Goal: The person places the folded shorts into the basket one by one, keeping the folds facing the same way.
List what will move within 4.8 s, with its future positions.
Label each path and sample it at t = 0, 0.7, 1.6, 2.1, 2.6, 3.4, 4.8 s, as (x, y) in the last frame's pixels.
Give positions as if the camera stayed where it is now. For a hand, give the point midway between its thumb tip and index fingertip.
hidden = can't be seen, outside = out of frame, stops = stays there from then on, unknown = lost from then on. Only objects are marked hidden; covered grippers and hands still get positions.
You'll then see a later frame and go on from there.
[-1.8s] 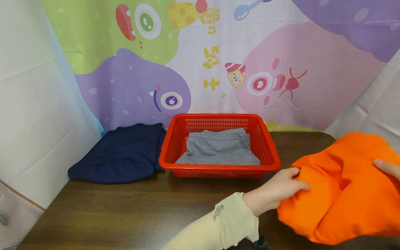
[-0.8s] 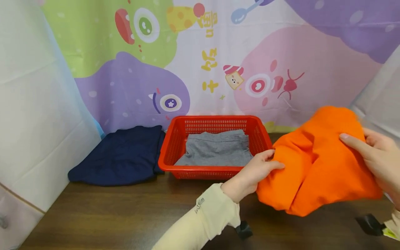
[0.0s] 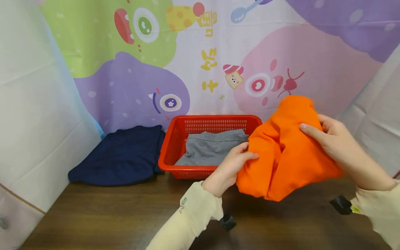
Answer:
folded orange shorts: (288, 150) (259, 140) (233, 134) (222, 135) (216, 136) (219, 143) (218, 143)
left hand: (255, 148) (233, 136) (207, 123) (196, 123) (186, 123) (188, 140) (203, 149)
right hand: (292, 126) (265, 118) (246, 111) (239, 115) (235, 118) (240, 134) (228, 147)

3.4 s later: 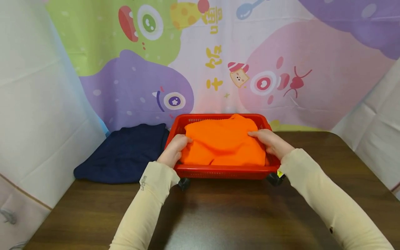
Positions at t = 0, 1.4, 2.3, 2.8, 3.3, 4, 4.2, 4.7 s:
left hand: (191, 139) (207, 148) (201, 150) (197, 154) (199, 148) (184, 139) (181, 139) (160, 135)
right hand: (245, 134) (232, 146) (233, 149) (237, 149) (238, 147) (234, 136) (231, 137) (211, 147)

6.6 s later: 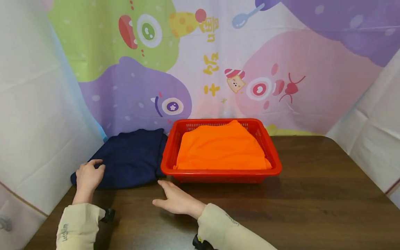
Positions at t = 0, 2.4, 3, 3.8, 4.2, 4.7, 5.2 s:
folded navy shorts: (124, 160) (132, 186) (135, 186) (137, 191) (136, 195) (135, 196) (130, 197)
left hand: (105, 160) (108, 174) (116, 172) (122, 172) (123, 172) (123, 168) (118, 165)
right hand: (156, 187) (161, 198) (168, 191) (166, 192) (162, 188) (164, 189) (152, 186)

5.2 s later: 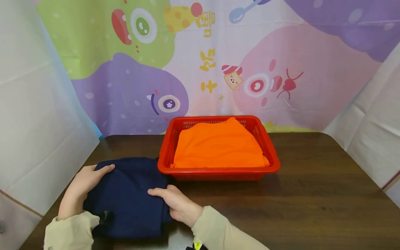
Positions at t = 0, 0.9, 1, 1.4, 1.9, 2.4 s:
folded navy shorts: (126, 197) (117, 200) (115, 199) (114, 196) (126, 192) (156, 169)
right hand: (149, 185) (139, 189) (139, 187) (143, 181) (159, 170) (184, 143)

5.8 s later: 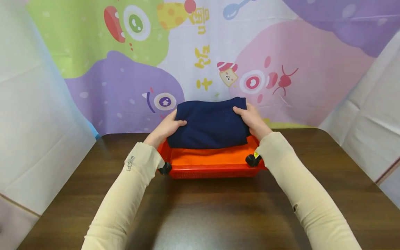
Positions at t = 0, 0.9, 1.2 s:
folded navy shorts: (209, 124) (213, 136) (213, 136)
left hand: (185, 114) (183, 136) (183, 128)
right hand: (232, 105) (241, 131) (241, 132)

